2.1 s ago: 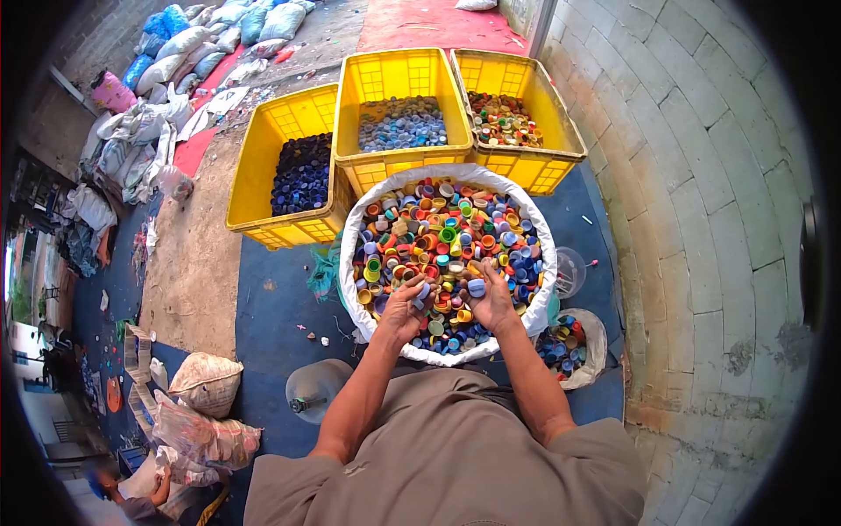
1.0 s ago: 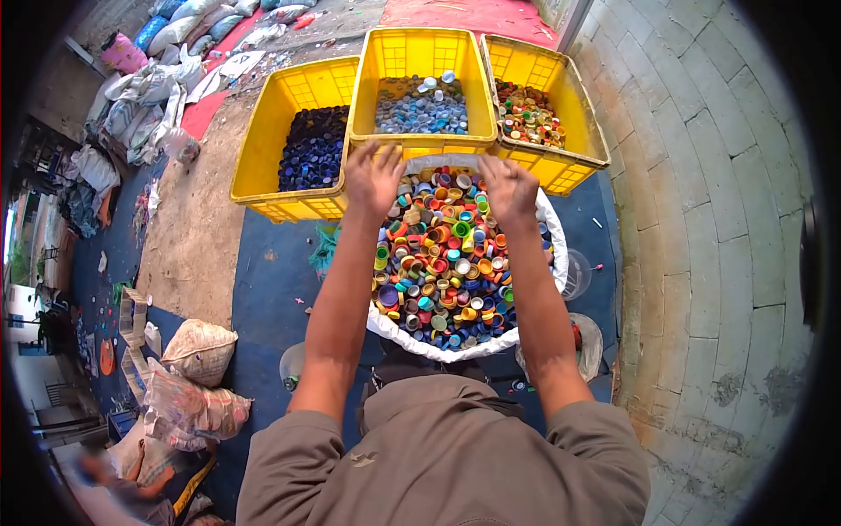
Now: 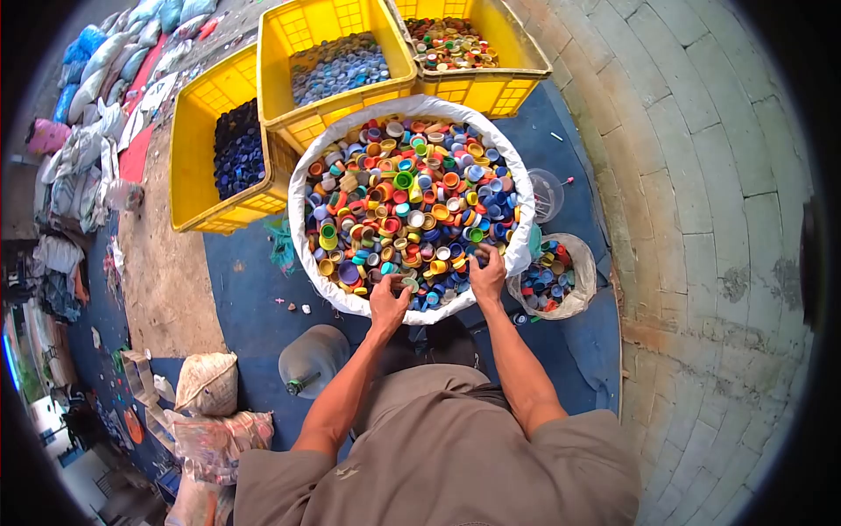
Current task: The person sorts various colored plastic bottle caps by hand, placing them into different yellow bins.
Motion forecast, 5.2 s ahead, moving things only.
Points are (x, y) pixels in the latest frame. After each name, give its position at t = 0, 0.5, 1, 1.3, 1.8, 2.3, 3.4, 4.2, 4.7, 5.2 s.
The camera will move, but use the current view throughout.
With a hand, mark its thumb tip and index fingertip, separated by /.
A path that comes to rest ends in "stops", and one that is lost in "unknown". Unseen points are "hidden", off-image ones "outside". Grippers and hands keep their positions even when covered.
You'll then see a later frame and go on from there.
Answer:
handful of dark blue caps: hidden hidden hidden hidden (443, 235) (433, 247) hidden (406, 249) (322, 331) (270, 339)
handful of dark blue caps: hidden hidden hidden (496, 237) (488, 262) (463, 261) (501, 268) (476, 256) (344, 294) (287, 322)
left hand: (410, 288)/(400, 279) (422, 286)/(411, 279) (437, 246)/(418, 242) (445, 232)/(417, 235) (441, 234)/(442, 234) (437, 256)/(434, 256) (439, 241)/(428, 244) (414, 243)/(410, 237) (309, 326)/(312, 318) (261, 335)/(264, 331)
right hand: (472, 257)/(482, 246) (463, 225)/(471, 201) (469, 219)/(484, 195) (483, 236)/(498, 222) (491, 261)/(484, 243) (451, 268)/(457, 246) (513, 264)/(500, 251) (483, 247)/(469, 236) (347, 289)/(328, 276) (290, 328)/(282, 310)

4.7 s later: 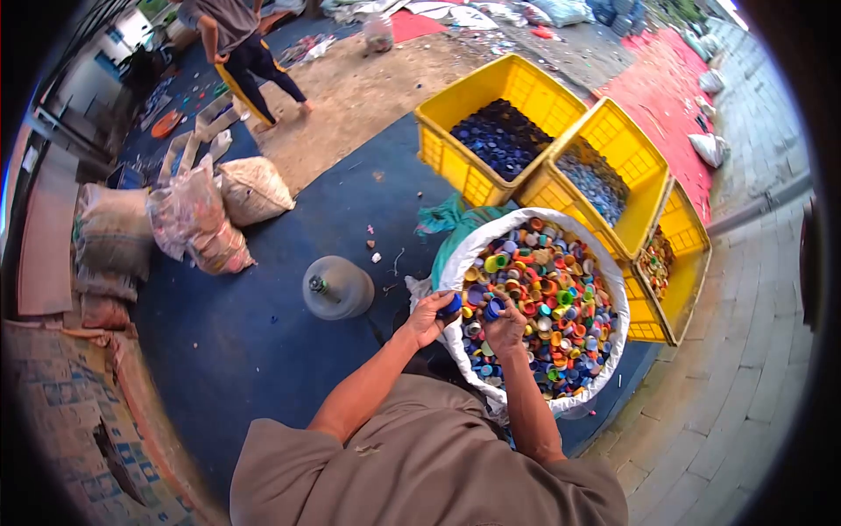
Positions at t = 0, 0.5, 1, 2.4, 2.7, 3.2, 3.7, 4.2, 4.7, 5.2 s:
handful of dark blue caps: (449, 306) (398, 258) (440, 148) hidden hidden hidden hidden hidden hidden hidden
handful of dark blue caps: (493, 310) (425, 267) (462, 163) hidden hidden hidden hidden hidden hidden hidden
handful of gold and yellow caps: hidden hidden hidden hidden hidden hidden hidden (482, 300) (492, 336) (496, 347)
left hand: (450, 294)/(455, 292) (398, 247)/(400, 248) (436, 131)/(445, 135) (445, 323)/(442, 325) (445, 324)/(442, 325) (413, 325)/(412, 326) (405, 294)/(406, 295) (454, 274)/(451, 259) (465, 282)/(471, 254) (471, 272)/(485, 258)
right hand: (503, 312)/(496, 290) (425, 273)/(429, 257) (479, 166)/(473, 153) (501, 364)/(504, 351) (496, 354)/(503, 344) (466, 299)/(478, 290) (463, 298)/(474, 289) (489, 296)/(494, 291) (508, 332)/(499, 328) (512, 345)/(505, 341)

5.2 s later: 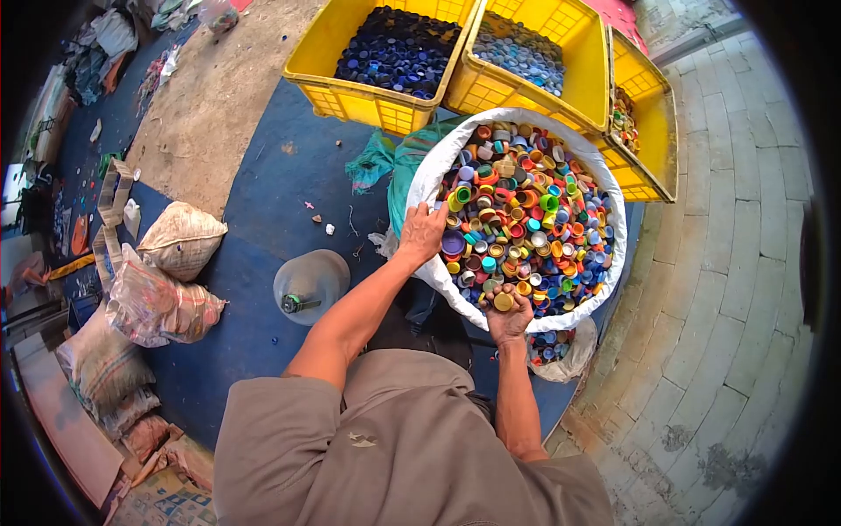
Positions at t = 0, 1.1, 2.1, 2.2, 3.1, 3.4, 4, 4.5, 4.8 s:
handful of gold and yellow caps: (503, 301) hidden (490, 267) (493, 274) (508, 307) (510, 312) (529, 310) (545, 314) (710, 225)
handful of gold caps: hidden (375, 316) hidden hidden hidden hidden (473, 248) (526, 290) (681, 165)
left hand: (437, 227)/(444, 205) (376, 289)/(375, 300) (416, 274)/(413, 276) (425, 269)/(420, 270) (466, 229)/(461, 230) (487, 226)/(473, 216) (482, 231)/(487, 231) (533, 270)/(536, 277) (692, 154)/(680, 165)
right hand: (519, 292)/(509, 290) (451, 226)/(460, 209) (486, 250)/(483, 244) (496, 260)/(486, 250) (530, 303)/(511, 283) (527, 306)/(513, 288) (545, 304)/(534, 286) (560, 308)/(552, 299) (709, 268)/(711, 244)

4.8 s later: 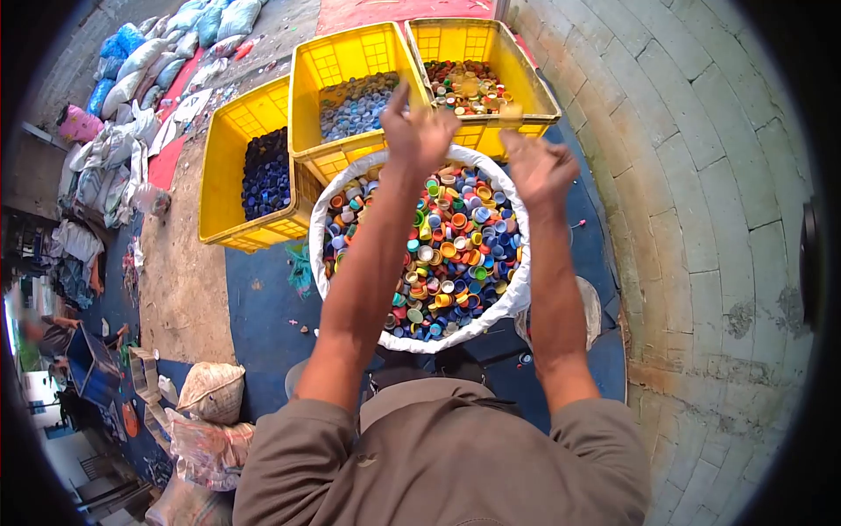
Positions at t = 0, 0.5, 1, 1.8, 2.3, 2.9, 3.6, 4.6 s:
white-rimmed sieve of mixed bottle caps: (420, 247) (420, 247) (424, 245) (394, 250) (394, 253) (398, 254) (388, 237) (397, 245)
left hand: (406, 91)/(438, 102) (267, 263)/(275, 266) (323, 246)/(313, 254) (258, 244)/(275, 247) (278, 252)/(288, 261) (316, 311)/(314, 325) (278, 297)/(287, 288) (312, 300)/(310, 303)
right hand: (552, 152)/(531, 130) (549, 231)/(558, 225) (516, 210)/(527, 216) (521, 179)/(509, 188) (493, 210)/(497, 219) (481, 277)/(496, 291) (516, 248)/(500, 247) (491, 296)/(485, 295)

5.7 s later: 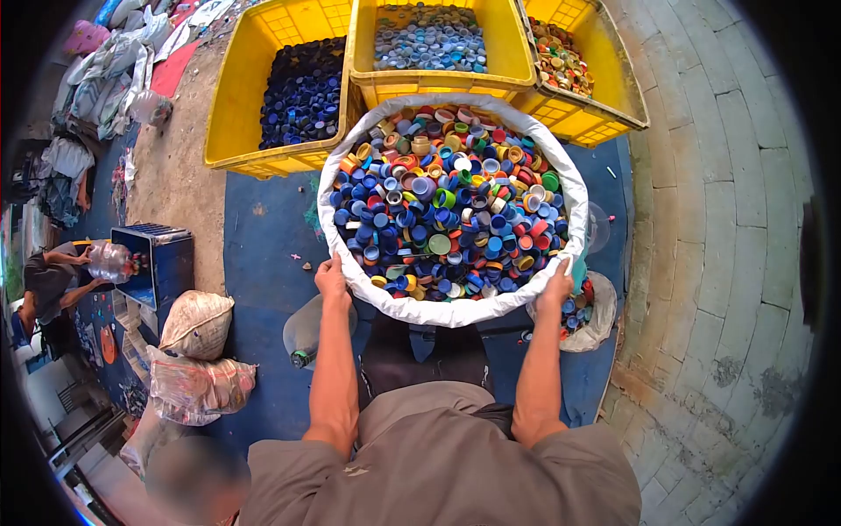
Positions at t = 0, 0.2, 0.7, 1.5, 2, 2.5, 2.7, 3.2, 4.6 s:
thin dark stick: hidden hidden hidden (460, 250) (484, 289) (611, 287) (615, 274) hidden hidden
left hand: (336, 252)/(337, 255) (330, 256)/(341, 254) (393, 278)/(393, 268) (407, 251)/(403, 247) (476, 260)/(473, 253) (605, 297)/(596, 295) (622, 291)/(612, 291) (577, 298)/(571, 307) (384, 301)/(380, 302)
right hand: (567, 258)/(563, 266) (575, 263)/(555, 259) (437, 265)/(437, 252) (457, 243)/(461, 236) (487, 271)/(481, 269) (620, 283)/(617, 276) (629, 267)/(624, 261) (614, 283)/(606, 277) (433, 222)/(453, 199)

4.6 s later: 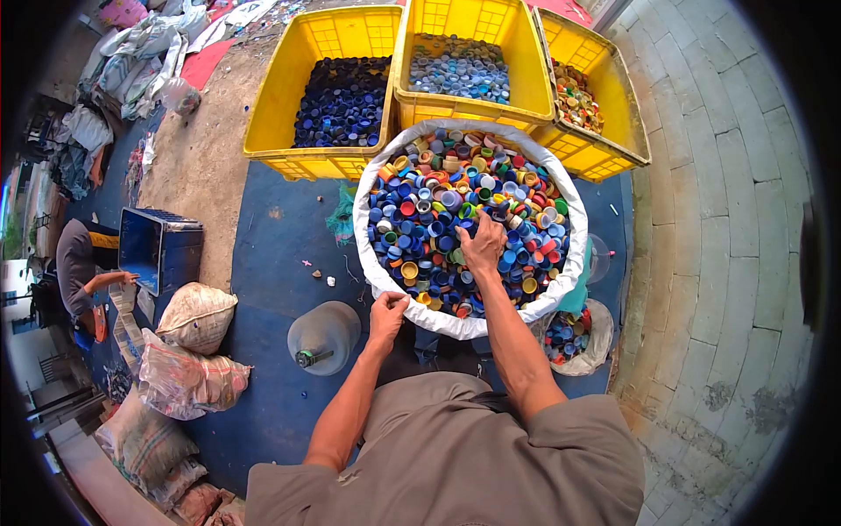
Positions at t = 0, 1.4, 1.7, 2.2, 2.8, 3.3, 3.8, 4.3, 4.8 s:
handful of dark blue caps: hidden (420, 278) (404, 302) (419, 247) (433, 226) (354, 307) hidden hidden hidden
handful of dark blue caps: hidden (483, 254) (485, 246) (488, 231) (496, 282) (388, 274) (345, 232) hidden hidden
left hand: (409, 297)/(405, 299) (411, 264)/(419, 265) (402, 281)/(403, 286) (434, 249)/(418, 233) (446, 225)/(433, 215) (341, 294)/(350, 292) (298, 216)/(307, 216) (313, 204)/(324, 202) (387, 292)/(388, 293)
right hand: (460, 230)/(479, 211) (470, 257)/(480, 245) (452, 231)/(465, 207) (472, 233)/(488, 219) (492, 269)/(492, 256) (395, 258)/(380, 257) (349, 217)/(340, 219) (371, 165)/(368, 158) (436, 243)/(439, 222)

